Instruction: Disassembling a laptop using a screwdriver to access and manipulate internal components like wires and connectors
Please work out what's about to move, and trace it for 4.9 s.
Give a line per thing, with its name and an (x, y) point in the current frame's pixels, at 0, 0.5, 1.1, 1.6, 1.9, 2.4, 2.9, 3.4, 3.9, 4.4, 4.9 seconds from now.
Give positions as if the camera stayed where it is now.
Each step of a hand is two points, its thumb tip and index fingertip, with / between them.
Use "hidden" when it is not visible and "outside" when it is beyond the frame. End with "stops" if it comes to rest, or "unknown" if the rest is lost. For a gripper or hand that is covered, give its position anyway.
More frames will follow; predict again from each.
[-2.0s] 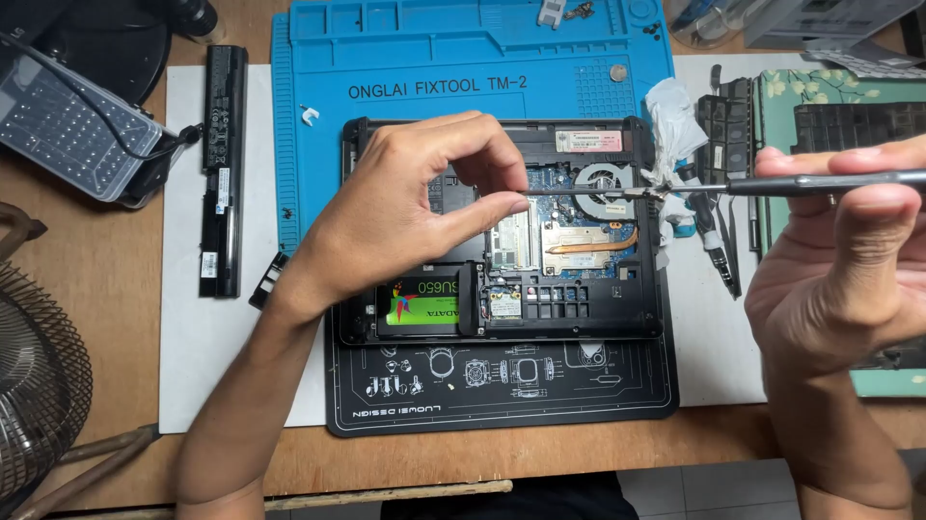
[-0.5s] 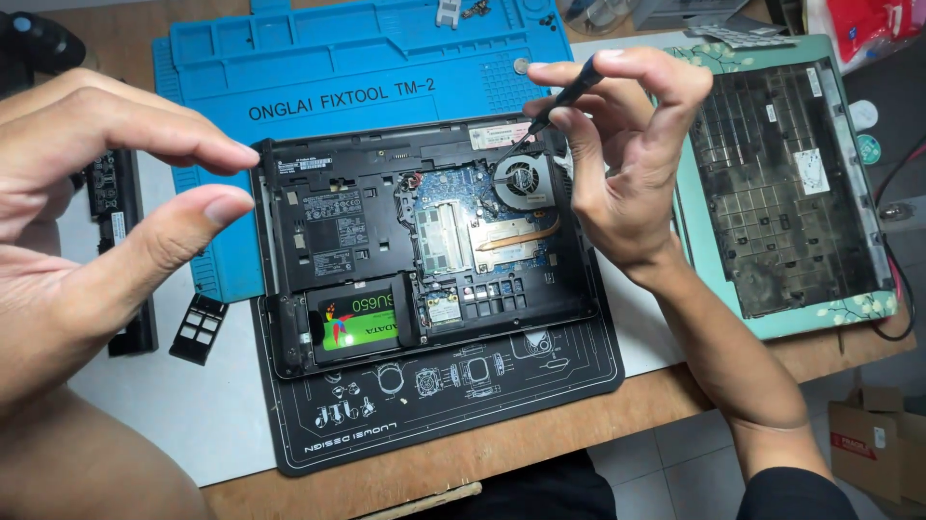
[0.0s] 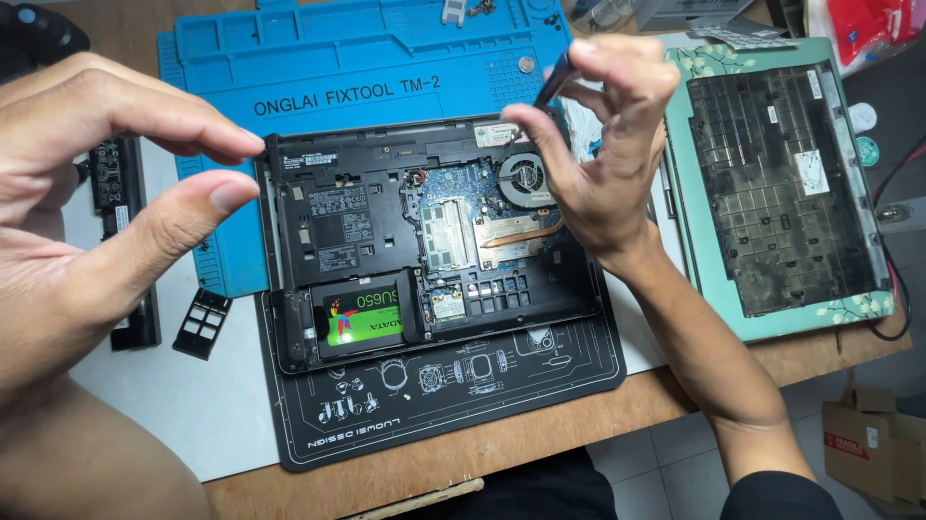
thin black screwdriver with blue cap: (547, 94) (554, 107) (554, 103) (558, 95) (591, 108) (598, 127) (574, 160) (572, 188) (559, 259) (639, 202) (674, 152)
right hand: (524, 99)/(588, 49) (549, 84)/(607, 51) (535, 106)/(593, 73) (561, 86)/(623, 40) (644, 59)/(749, 9) (648, 97)/(770, 39) (613, 144)/(720, 91) (601, 182)/(720, 170) (563, 268)/(567, 251) (687, 202)/(841, 226) (800, 158)/(812, 116)

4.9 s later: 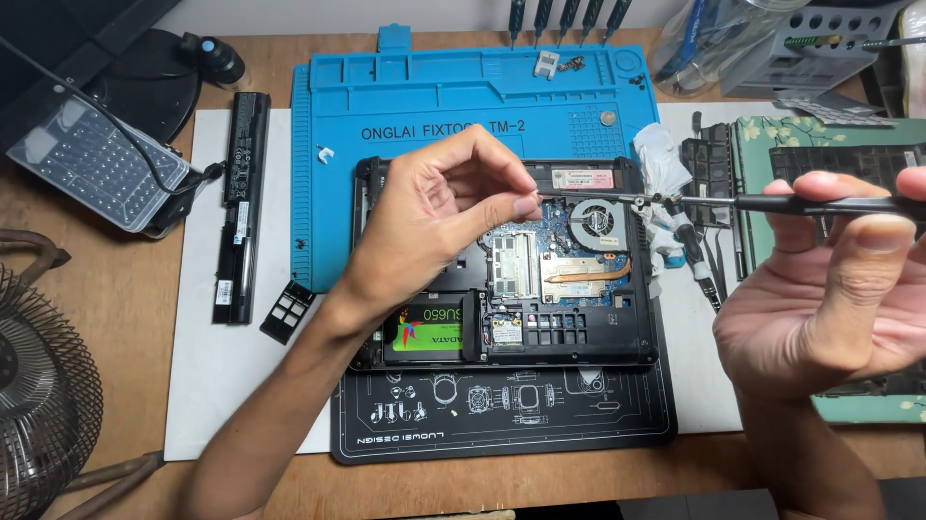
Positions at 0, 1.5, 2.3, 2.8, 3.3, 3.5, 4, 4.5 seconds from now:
thin black screwdriver with blue cap: (760, 204) (656, 152) (640, 148) (640, 157) (621, 144) (612, 157) (688, 140) (654, 196)
left hand: (537, 205)/(526, 193) (511, 175)/(513, 114) (481, 158)/(493, 120) (470, 150)/(483, 121) (476, 156)/(488, 133) (473, 156)/(488, 134) (414, 141)/(407, 134) (384, 159)/(384, 163)
right hand: (892, 222)/(907, 185) (621, 160)/(702, 130) (639, 141)/(683, 120) (622, 141)/(688, 124) (609, 148)/(663, 112) (615, 149)/(655, 122) (678, 148)/(673, 109) (609, 177)/(641, 168)

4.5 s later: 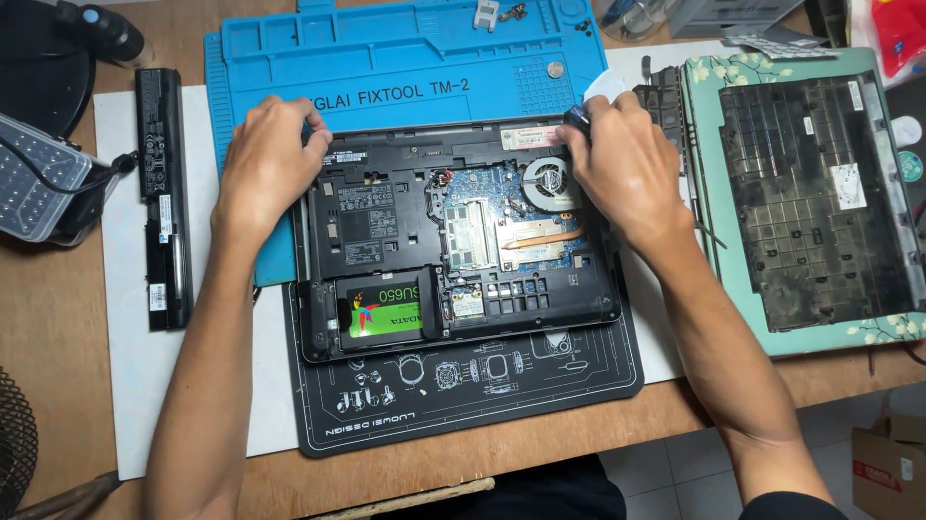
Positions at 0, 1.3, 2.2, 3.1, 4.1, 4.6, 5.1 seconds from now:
thin black screwdriver with blue cap: (608, 147) (622, 119) (593, 125) (442, 85) stops
thick grey and black screwdriver: hidden (641, 225) (641, 225) (641, 225) (641, 225) (660, 214) (630, 233)
left hand: (320, 132)/(321, 137) (325, 123)/(312, 130) (245, 148)/(224, 158) (247, 198)/(225, 218) (239, 238)/(240, 228) (267, 241)/(275, 241) (366, 279)/(380, 283)
right hand: (560, 131)/(592, 119) (609, 105)/(595, 78) (586, 101)/(609, 71) (455, 85)/(410, 72) (651, 140)/(653, 119) (644, 199)/(647, 165) (613, 217)/(651, 172)

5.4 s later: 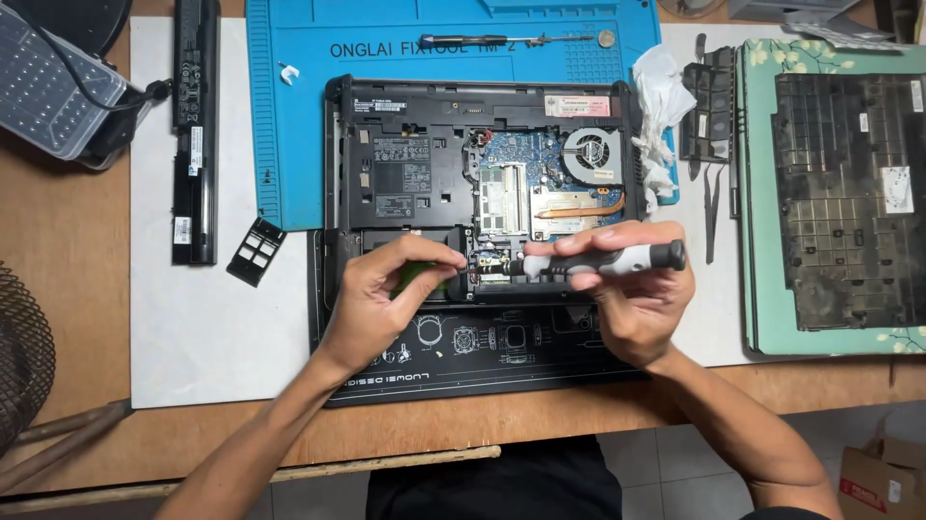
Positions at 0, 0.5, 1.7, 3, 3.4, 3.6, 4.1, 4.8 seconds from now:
thick grey and black screwdriver: (586, 263) (573, 271) (625, 282) (627, 310) (627, 308) (635, 319) (636, 314) (617, 319)
left hand: (452, 270)/(463, 262) (450, 271)/(462, 266) (460, 285)/(467, 250) (259, 191)/(259, 181) (264, 189)/(261, 178) (274, 189)/(267, 182) (277, 183)/(271, 186) (268, 193)/(268, 197)
right hand: (579, 275)/(601, 244) (575, 281)/(600, 254) (631, 292)/(699, 302) (641, 330)/(704, 320) (649, 332)/(707, 321) (636, 359)/(694, 337) (639, 342)/(706, 331) (631, 331)/(656, 344)

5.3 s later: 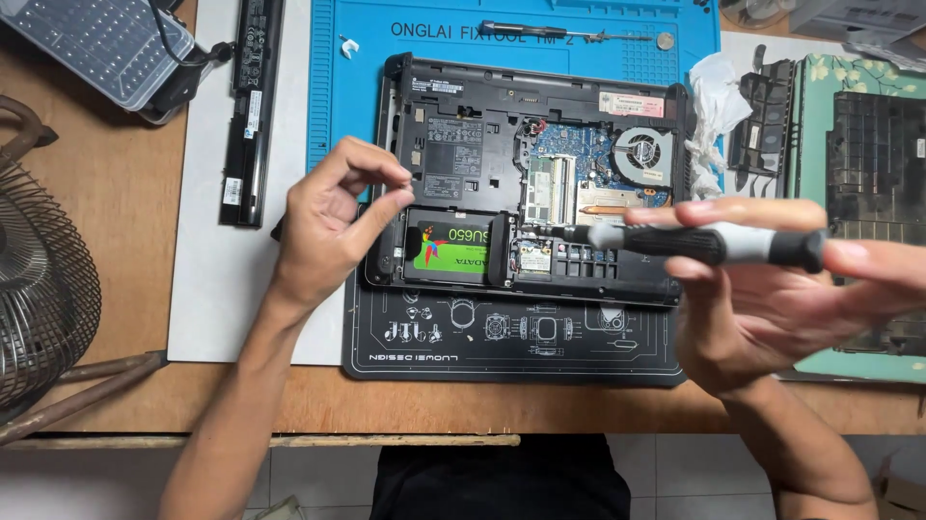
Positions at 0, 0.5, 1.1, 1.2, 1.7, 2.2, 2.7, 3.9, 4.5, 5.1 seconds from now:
thick grey and black screwdriver: (680, 241) (551, 220) (557, 210) (562, 204) (558, 194) (534, 243) (554, 202) (380, 186) (357, 176) (358, 168)
left hand: (410, 194)/(401, 182) (439, 232)/(438, 215) (449, 234)/(453, 219) (452, 237)/(456, 220) (447, 232)/(448, 218) (437, 223)/(457, 212) (411, 204)/(402, 162) (401, 254)/(371, 213) (397, 255)/(369, 215) (393, 251)/(365, 214)
right hand: (693, 260)/(847, 257) (580, 230)/(673, 226) (590, 222)/(675, 204) (565, 217)/(675, 193) (559, 200)/(664, 177) (551, 253)/(576, 246) (581, 217)/(649, 214) (404, 202)/(407, 177) (369, 203)/(376, 169) (365, 187)/(379, 147)

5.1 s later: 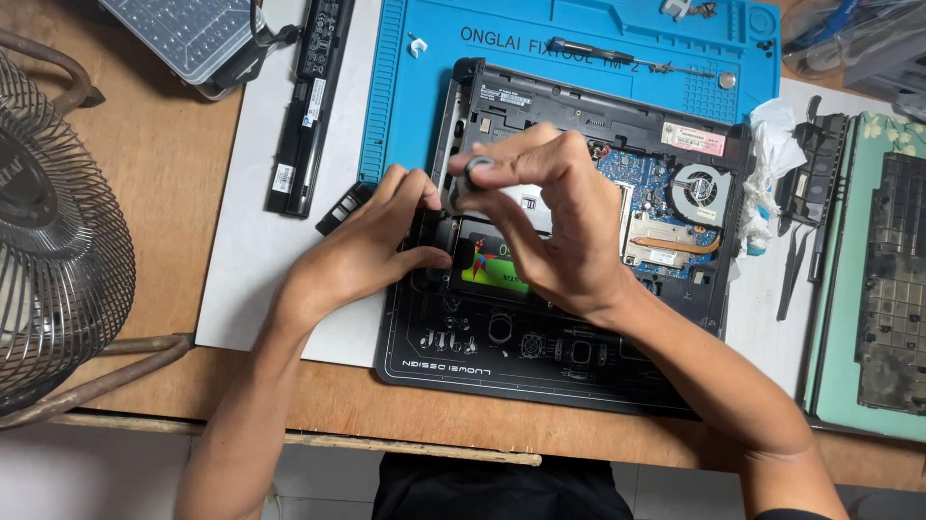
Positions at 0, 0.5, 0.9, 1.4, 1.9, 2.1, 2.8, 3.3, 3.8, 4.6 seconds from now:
thick grey and black screwdriver: (466, 182) (467, 171) (489, 190) (468, 189) (470, 177) (486, 185) (501, 167) (606, 145) (602, 144) (596, 148)
left hand: (451, 259)/(428, 219) (454, 258)/(432, 218) (385, 192)/(376, 171) (367, 150)/(374, 138) (383, 144)/(389, 142) (385, 144)/(389, 142) (438, 175)/(427, 170) (465, 201)/(448, 185) (457, 196)/(445, 182) (460, 194)/(451, 181)
right hand: (463, 200)/(499, 166) (467, 195)/(494, 168) (463, 217)/(515, 173) (460, 210)/(495, 192) (471, 214)/(494, 186) (481, 212)/(507, 180) (494, 200)/(521, 155) (600, 168)/(726, 127) (591, 162)/(720, 126) (584, 171)/(697, 131)

